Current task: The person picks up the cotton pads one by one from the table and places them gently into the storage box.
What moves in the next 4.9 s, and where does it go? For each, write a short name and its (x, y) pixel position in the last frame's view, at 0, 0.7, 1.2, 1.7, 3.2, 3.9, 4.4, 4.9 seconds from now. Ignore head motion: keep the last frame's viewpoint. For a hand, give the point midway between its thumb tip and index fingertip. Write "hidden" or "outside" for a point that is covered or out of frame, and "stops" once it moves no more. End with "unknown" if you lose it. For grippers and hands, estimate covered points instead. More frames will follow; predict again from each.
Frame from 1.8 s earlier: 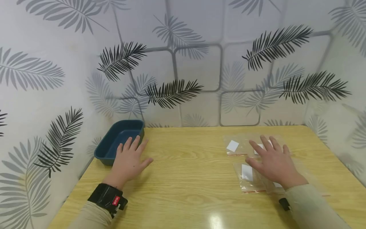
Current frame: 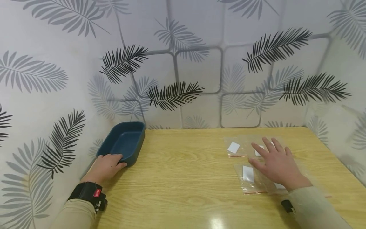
blue plastic storage box: (122, 143) (130, 145) (139, 145) (151, 146) (192, 154) (209, 156) (210, 157) (210, 159)
left hand: (131, 157) (141, 159) (148, 164) (160, 166) (202, 177) (219, 180) (221, 167) (189, 145)

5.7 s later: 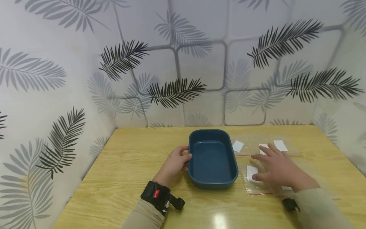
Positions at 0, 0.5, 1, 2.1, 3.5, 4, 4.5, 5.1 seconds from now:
cotton pad in clear zip bag: (253, 175) (253, 175) (253, 175) (252, 177) (255, 166) (244, 151) (219, 152) (214, 166)
right hand: (246, 163) (247, 170) (248, 170) (247, 170) (250, 162) (239, 148) (218, 149) (212, 147)

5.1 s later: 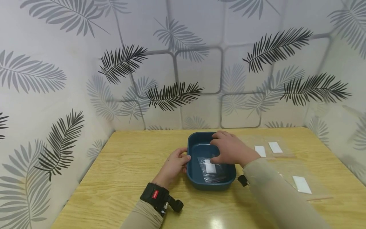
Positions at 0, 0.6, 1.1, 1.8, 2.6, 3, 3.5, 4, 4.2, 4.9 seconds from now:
cotton pad in clear zip bag: (235, 148) (235, 148) (235, 148) (235, 148) (235, 148) (235, 149) (239, 142) (240, 136) (231, 140) (212, 154)
right hand: (209, 149) (220, 140) (232, 139) (232, 147) (232, 147) (232, 149) (237, 142) (236, 138) (230, 141) (212, 152)

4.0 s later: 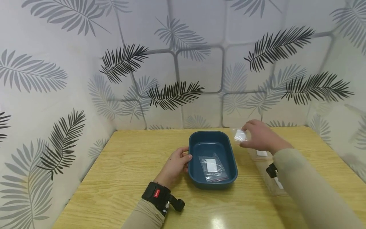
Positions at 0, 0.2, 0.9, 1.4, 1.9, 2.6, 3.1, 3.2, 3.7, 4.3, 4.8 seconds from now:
cotton pad in clear zip bag: (241, 135) (233, 139) (214, 154) (212, 164) stops
right hand: (238, 137) (231, 140) (213, 152) (213, 152) (216, 150) (235, 142) (253, 147) (254, 147) (256, 148) (254, 150) (253, 150)

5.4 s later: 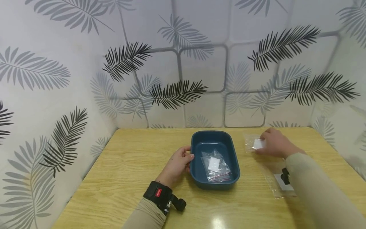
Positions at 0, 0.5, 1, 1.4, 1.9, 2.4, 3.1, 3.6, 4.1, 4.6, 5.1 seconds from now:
cotton pad in clear zip bag: (258, 144) (242, 136) (223, 141) (216, 148) (212, 156) stops
cotton pad in clear zip bag: (283, 182) (283, 182) (283, 182) (283, 182) (283, 182) (283, 182) (283, 182) (283, 182) (281, 177) (280, 175) (274, 169)
right hand: (252, 144) (239, 138) (222, 143) (216, 147) (213, 147) (218, 145) (243, 156) (265, 171) (270, 175) (270, 173) (263, 168)

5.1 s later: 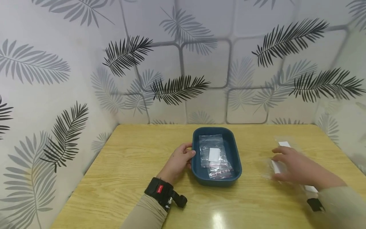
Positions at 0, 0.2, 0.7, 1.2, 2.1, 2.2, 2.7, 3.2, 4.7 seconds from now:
cotton pad in clear zip bag: (276, 167) (271, 161) (255, 152) (235, 144) (217, 140) (217, 140) (218, 148) stops
right hand: (265, 165) (260, 159) (245, 150) (228, 143) (214, 140) (214, 139) (216, 137) (226, 138) (293, 172)

